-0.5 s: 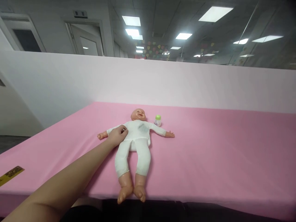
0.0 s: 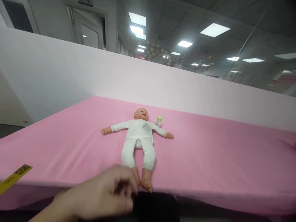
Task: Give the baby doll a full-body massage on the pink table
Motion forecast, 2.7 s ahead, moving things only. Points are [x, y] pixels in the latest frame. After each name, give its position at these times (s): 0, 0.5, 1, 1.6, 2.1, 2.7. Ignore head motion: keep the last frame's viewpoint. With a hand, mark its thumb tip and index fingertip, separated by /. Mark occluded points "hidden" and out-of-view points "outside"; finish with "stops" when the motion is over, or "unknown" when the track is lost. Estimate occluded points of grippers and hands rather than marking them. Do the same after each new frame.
left hand: [131, 204]/[135, 192] outside/[164, 203] outside/[143, 211] outside/[142, 217] outside/[135, 218] outside

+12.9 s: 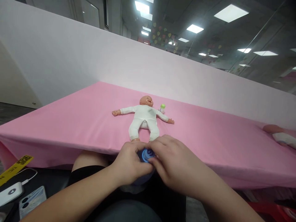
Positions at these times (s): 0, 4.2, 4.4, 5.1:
baby doll in white outfit: [145, 117] [145, 117] [145, 117] [144, 123]

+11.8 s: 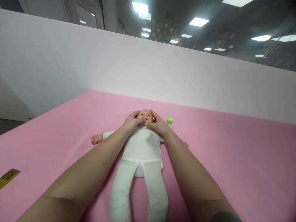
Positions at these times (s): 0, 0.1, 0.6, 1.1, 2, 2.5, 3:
right hand: [146, 123]/[151, 110] [145, 125]/[153, 109] [145, 122]/[152, 111] [151, 118]/[151, 111] [149, 123]/[154, 111] [146, 122]/[153, 111] [150, 119]/[152, 111]

